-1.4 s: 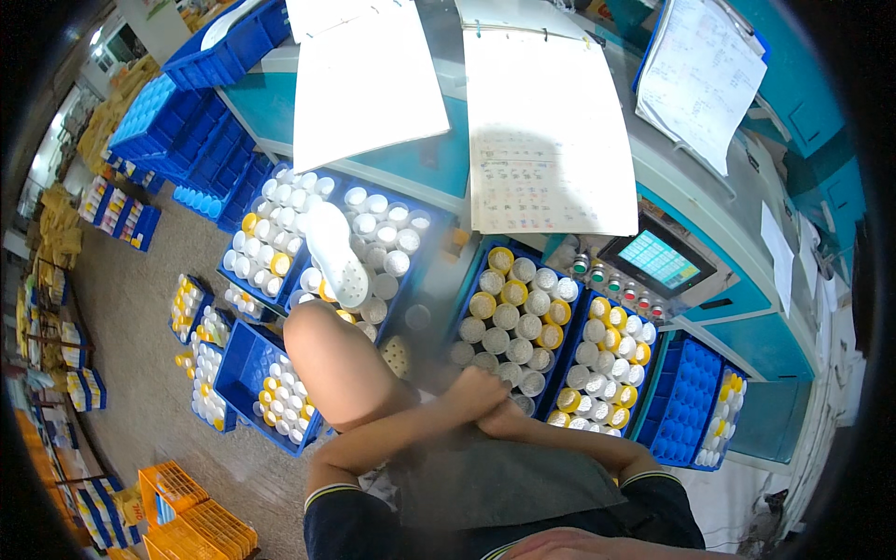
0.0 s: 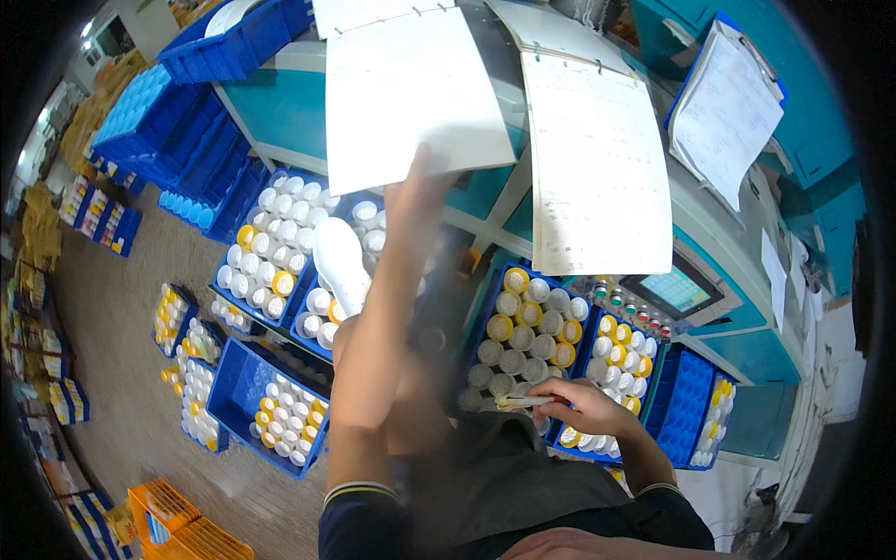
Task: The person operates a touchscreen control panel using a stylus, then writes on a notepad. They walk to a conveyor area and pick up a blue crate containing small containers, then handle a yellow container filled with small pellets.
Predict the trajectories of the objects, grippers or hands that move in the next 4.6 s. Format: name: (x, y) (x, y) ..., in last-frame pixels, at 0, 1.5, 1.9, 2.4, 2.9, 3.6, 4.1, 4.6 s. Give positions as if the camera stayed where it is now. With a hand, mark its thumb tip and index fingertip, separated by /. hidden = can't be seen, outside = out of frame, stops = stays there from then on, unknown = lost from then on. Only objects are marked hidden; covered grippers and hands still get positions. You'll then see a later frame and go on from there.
white ring-bound notepad with sparse writing: (412, 91) (428, 102) (485, 96) (588, 135) (598, 142) (608, 147) stops
small brush with yellowish head and red handle: (524, 402) hidden hidden (665, 55) (652, 70) (669, 188) (669, 189) (681, 199)
left hand: (429, 144)/(426, 131) (444, 165)/(431, 146) (509, 188)/(494, 163) (630, 207)/(612, 188) (627, 213)/(610, 225) (621, 237)/(626, 255) (568, 318)/(563, 306) (482, 347)/(482, 316)
right hand: (541, 411)/(530, 398) outside outside (671, 61)/(674, 54) (678, 103)/(682, 102) (707, 206)/(709, 203) (704, 208)/(706, 201) (712, 211)/(711, 202)

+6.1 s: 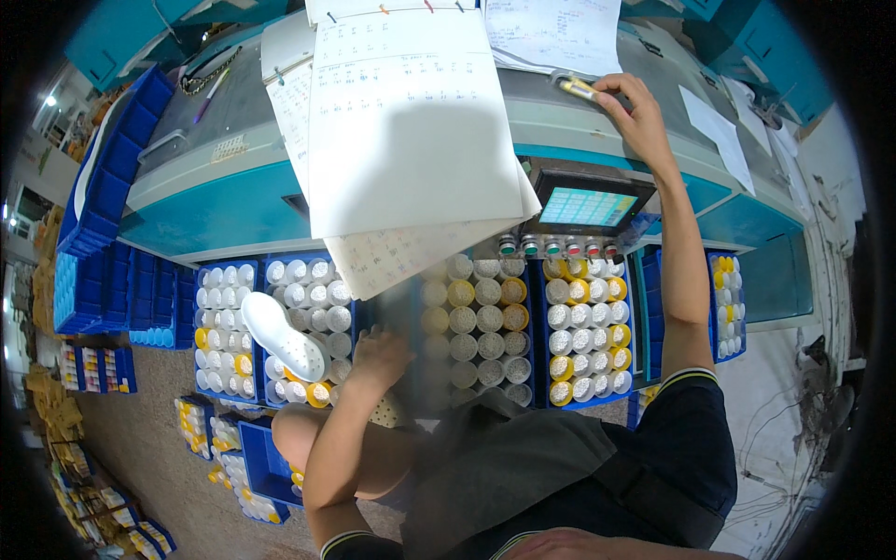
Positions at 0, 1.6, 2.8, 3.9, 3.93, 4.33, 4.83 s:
dark red stylus pen: hidden hidden (599, 271) (617, 262) (614, 262) (618, 263) (628, 259)
left hand: (409, 358)/(402, 325) (291, 349)/(282, 337) (279, 361)/(275, 360) (276, 359)/(272, 358) (276, 359)/(272, 358) (276, 361)/(272, 359) (280, 366)/(278, 363)

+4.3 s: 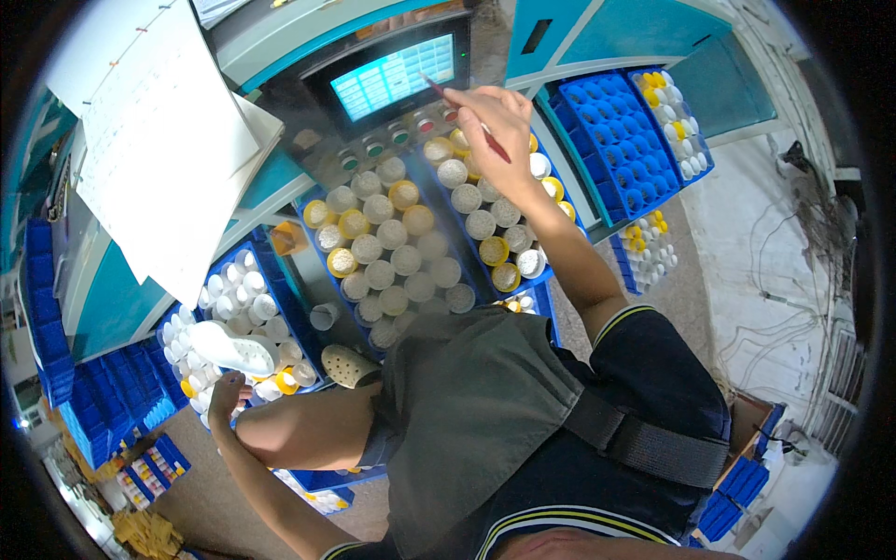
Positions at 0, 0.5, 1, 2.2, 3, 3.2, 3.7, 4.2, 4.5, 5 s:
dark red stylus pen: (468, 118) (480, 107) (477, 117) (451, 133) (453, 131) (448, 132) (460, 103) (483, 99) (479, 121) (409, 143)
left hand: (241, 374)/(240, 372) (245, 376)/(245, 373) (258, 382)/(258, 379) stops
right hand: (458, 113)/(449, 96) (470, 99)/(462, 82) (467, 109)/(460, 94) (446, 131)/(437, 113) (447, 130)/(439, 111) (444, 130)/(436, 110) (454, 101)/(446, 83) (482, 102)/(475, 87) (473, 119)/(466, 105) (412, 144)/(399, 126)

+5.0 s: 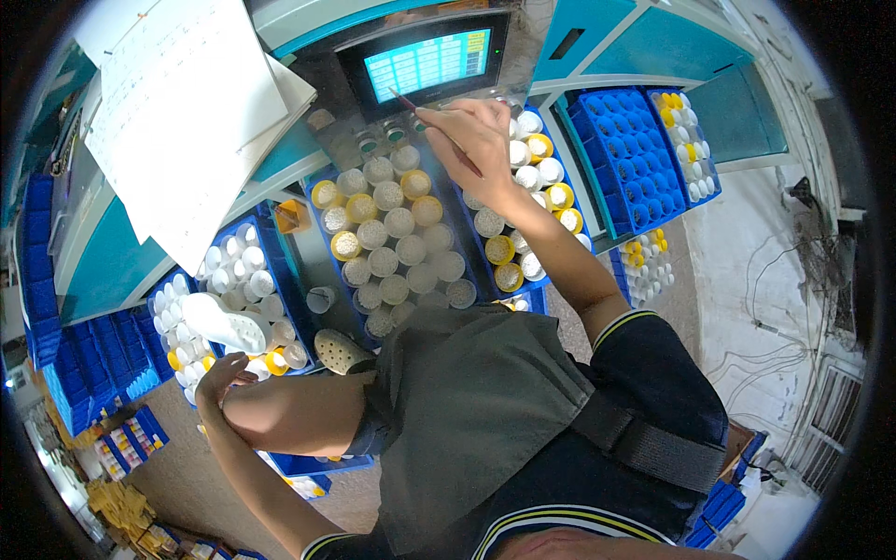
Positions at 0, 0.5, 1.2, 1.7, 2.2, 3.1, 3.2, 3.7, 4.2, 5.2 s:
dark red stylus pen: (434, 130) (465, 105) (468, 120) (468, 128) (455, 122) (476, 124) (479, 127) (478, 127) (482, 126) (452, 139)
right hand: (436, 132)/(427, 112) (457, 104)/(453, 87) (459, 114)/(454, 99) (459, 126)/(455, 111) (450, 121)/(443, 102) (470, 125)/(467, 109) (470, 126)/(469, 110) (469, 131)/(470, 116) (472, 132)/(474, 114) (442, 146)/(443, 126)

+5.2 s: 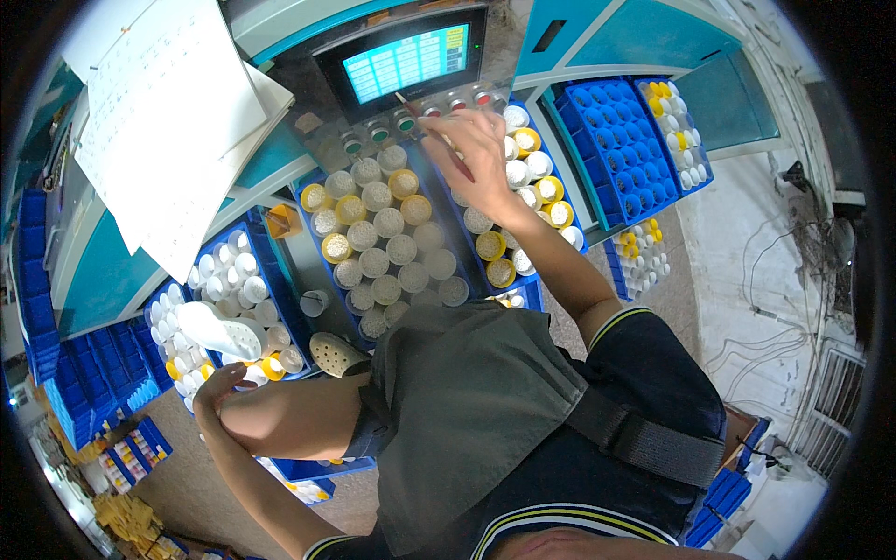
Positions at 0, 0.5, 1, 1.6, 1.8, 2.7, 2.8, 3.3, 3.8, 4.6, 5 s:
dark red stylus pen: (435, 136) (433, 135) (437, 133) (437, 133) (439, 133) (462, 126) (465, 124) (492, 87) (486, 100) (470, 99) (468, 101)
right hand: (425, 144)/(426, 123) (422, 142)/(423, 122) (426, 141)/(427, 121) (429, 140)/(427, 120) (429, 139)/(429, 119) (450, 131)/(451, 112) (453, 130)/(455, 112) (488, 95)/(487, 76) (472, 95)/(472, 77) (454, 98)/(457, 79) (453, 105)/(456, 84)

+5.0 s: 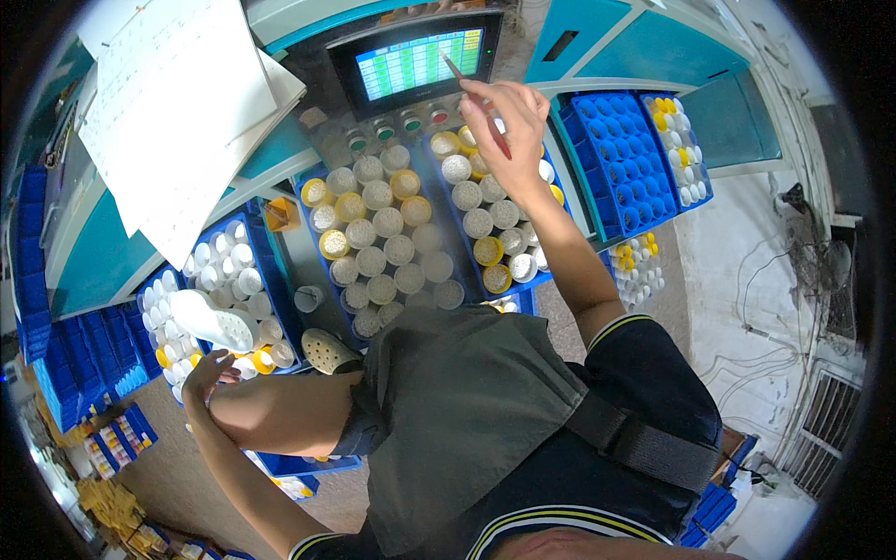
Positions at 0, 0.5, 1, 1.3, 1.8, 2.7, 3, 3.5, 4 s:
dark red stylus pen: (477, 105) (472, 112) (445, 130) (432, 134) (422, 137) (435, 133) (448, 129) (472, 109) (482, 102)
left hand: (232, 355)/(227, 352) (226, 350)/(222, 347) (225, 350)/(222, 348) (226, 350)/(223, 349) (226, 350)/(222, 348) (241, 372)/(237, 360) (243, 378)/(237, 357) stops
right hand: (461, 108)/(466, 87) (455, 117)/(458, 94) (434, 134)/(437, 116) (421, 144)/(424, 123) (411, 151)/(414, 127) (432, 146)/(429, 119) (438, 139)/(439, 115) (457, 116)/(460, 92) (468, 108)/(473, 85)

